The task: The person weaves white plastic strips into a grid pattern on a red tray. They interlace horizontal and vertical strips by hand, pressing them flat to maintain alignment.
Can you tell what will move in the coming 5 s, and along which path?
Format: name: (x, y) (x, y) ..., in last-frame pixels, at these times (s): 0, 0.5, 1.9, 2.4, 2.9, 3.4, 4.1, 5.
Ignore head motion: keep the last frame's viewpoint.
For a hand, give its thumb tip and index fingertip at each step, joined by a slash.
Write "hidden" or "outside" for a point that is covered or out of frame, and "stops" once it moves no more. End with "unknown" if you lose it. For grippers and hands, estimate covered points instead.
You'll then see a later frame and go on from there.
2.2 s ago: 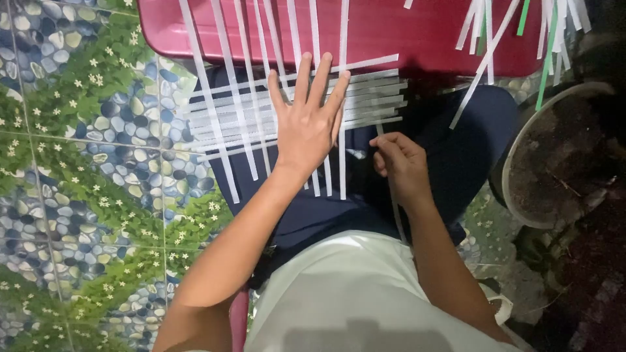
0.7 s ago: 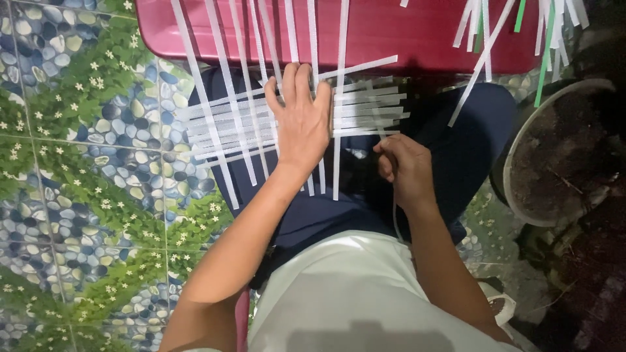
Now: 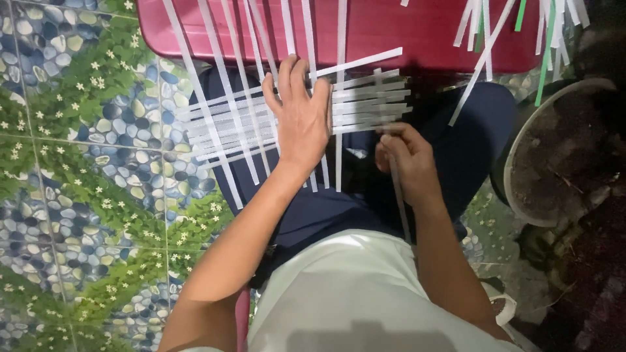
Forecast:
woven grid of white plastic strips: (290, 113) (289, 113) (290, 117) (290, 117) (287, 112) (272, 105) (273, 97) (279, 0)
white plastic strip: (392, 158) (384, 153) (376, 155) (379, 154) (388, 147) (378, 137) (370, 120) outside
left hand: (303, 101)/(320, 94) (308, 100)/(320, 97) (318, 91)/(322, 101) (322, 92)/(322, 102) (297, 101)/(317, 92) (333, 68)/(329, 41) (328, 57)/(328, 29) outside
right hand: (385, 138)/(378, 139) (383, 93)/(381, 88) (383, 94)/(379, 85) (375, 96)/(373, 88) (377, 86)/(376, 79) (357, 76)/(359, 71) (381, 117)/(396, 99) outside

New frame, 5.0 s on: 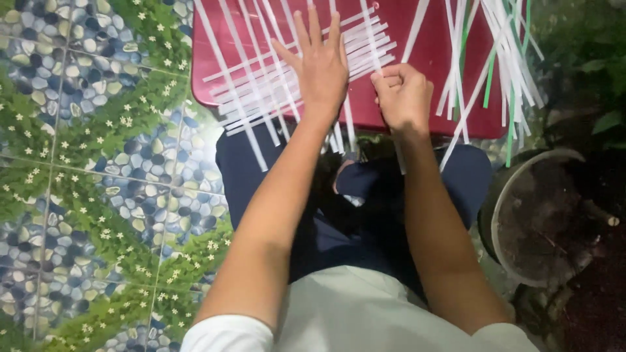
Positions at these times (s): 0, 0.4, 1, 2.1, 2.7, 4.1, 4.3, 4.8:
woven grid of white plastic strips: (301, 74) (303, 56) (302, 58) (290, 57) (288, 56) (293, 50) stops
white plastic strip: (380, 76) (377, 53) (371, 54) (358, 37) (350, 40) stops
left hand: (340, 39)/(336, 8) (339, 26)/outside (338, 25)/outside (312, 1)/outside (307, 15)/outside stops
right hand: (374, 74)/(378, 77) (382, 68)/(379, 51) (375, 67)/(375, 60) (359, 41)/(354, 14) (345, 42)/(349, 12) (330, 66)/(327, 34) (335, 65)/(327, 37) (338, 93)/(322, 30)

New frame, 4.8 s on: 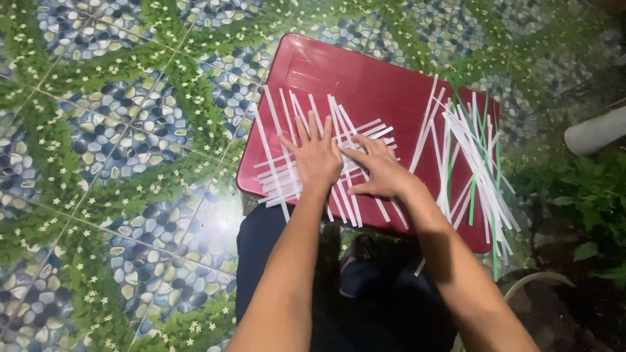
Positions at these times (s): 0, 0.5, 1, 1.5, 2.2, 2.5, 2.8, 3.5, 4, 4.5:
left hand: (333, 140)/(330, 117) (330, 143)/(323, 114) (327, 143)/(327, 140) (330, 143)/(327, 143) (346, 142)/(353, 117) (341, 154)/(338, 132) (335, 152)/(339, 131) (331, 152)/(336, 131) (337, 155)/(335, 132) (336, 187)/(338, 147)
right hand: (350, 199)/(343, 153) (351, 198)/(335, 138) (351, 197)/(338, 135) (350, 195)/(339, 135) (361, 194)/(356, 152) (364, 193)/(356, 157) (346, 205)/(340, 157) (352, 194)/(340, 154) (352, 183)/(342, 157) (352, 183)/(343, 157)

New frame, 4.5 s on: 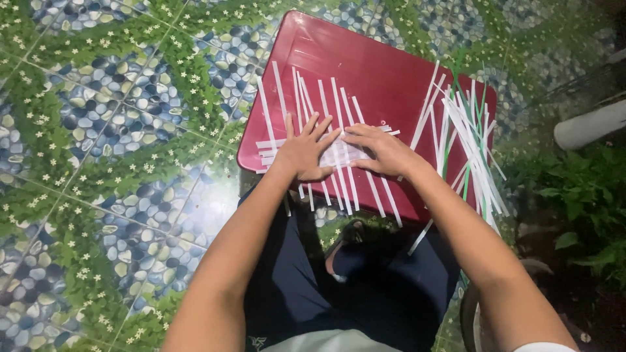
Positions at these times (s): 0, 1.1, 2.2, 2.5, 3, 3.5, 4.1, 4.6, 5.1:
white plastic strip: (442, 204) (442, 204) (442, 204) (442, 204) (442, 204) (442, 204) (442, 204) (460, 207) (474, 225)
left hand: (337, 170)/(340, 130) (337, 161)/(337, 129) (335, 162)/(336, 129) (334, 160)/(335, 130) (353, 151)/(356, 119) (293, 205)/(290, 177) (281, 214)/(272, 192) stops
right hand: (353, 166)/(344, 140) (376, 160)/(365, 132) (367, 164)/(361, 121) (370, 161)/(375, 123) (414, 164)/(439, 134) (415, 214)/(419, 197) (415, 232)/(420, 212) (426, 241)/(436, 217) (430, 234)/(442, 218)

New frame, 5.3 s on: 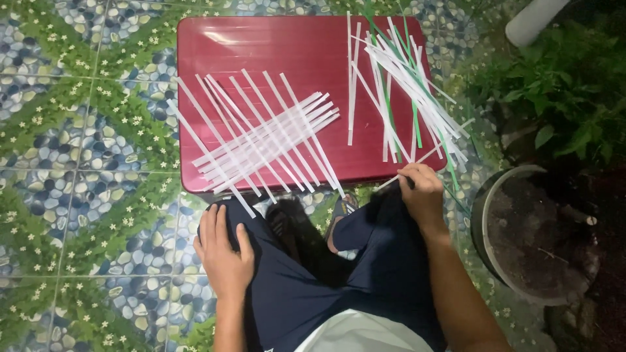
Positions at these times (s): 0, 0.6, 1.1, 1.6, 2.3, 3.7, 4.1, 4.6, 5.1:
white plastic strip: (424, 157) (427, 117) (378, 144) (357, 99) (371, 87) (336, 82) (326, 83) (324, 86) (338, 83)
left hand: (239, 227)/(224, 208) (238, 229)/(221, 212) (238, 230)/(225, 213) (265, 131)/(256, 113) (272, 98)/(268, 84) (262, 114)/(254, 76) (258, 115)/(250, 72) (257, 116)/(252, 72) (263, 118)/(279, 89)
right hand: (402, 173)/(399, 172) (399, 121)/(394, 117) (333, 138)/(325, 135) (317, 96)/(310, 93) (320, 91)/(316, 88) (304, 93)/(298, 92) (300, 96)/(295, 95) (297, 100)/(288, 99) (304, 91)/(300, 91)

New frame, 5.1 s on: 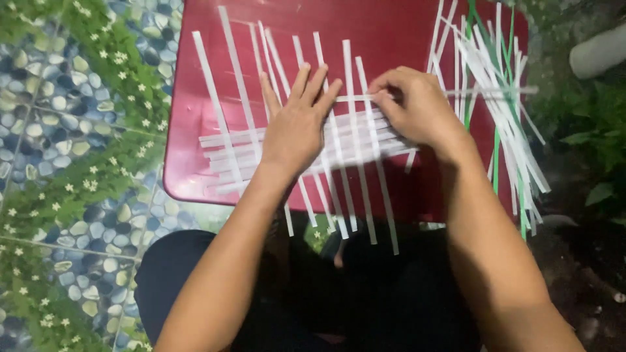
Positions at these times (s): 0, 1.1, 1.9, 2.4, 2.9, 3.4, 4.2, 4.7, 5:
woven grid of white plastic strips: (301, 151) (319, 190) (319, 190) (319, 190) (322, 192) (319, 186) stops
white plastic strip: (430, 95) (512, 285) (505, 300) (491, 295) (481, 284) (472, 285) (450, 276) (447, 273) (447, 269)
left hand: (307, 116)/(340, 81) (375, 332)/(375, 335) (367, 288)/(369, 294) (407, 299)/(394, 298) (389, 284)/(388, 287) (374, 278)/(375, 278) (379, 277)/(370, 279) (386, 280)/(365, 265) (385, 280)/(364, 261)
right hand: (378, 95)/(370, 93) (448, 262)/(444, 249) (447, 272)/(440, 262) (435, 271)/(429, 262) (429, 265)/(422, 257) (419, 269)/(413, 261) (409, 272)/(403, 262) (407, 265)/(403, 256) (406, 263)/(403, 247)

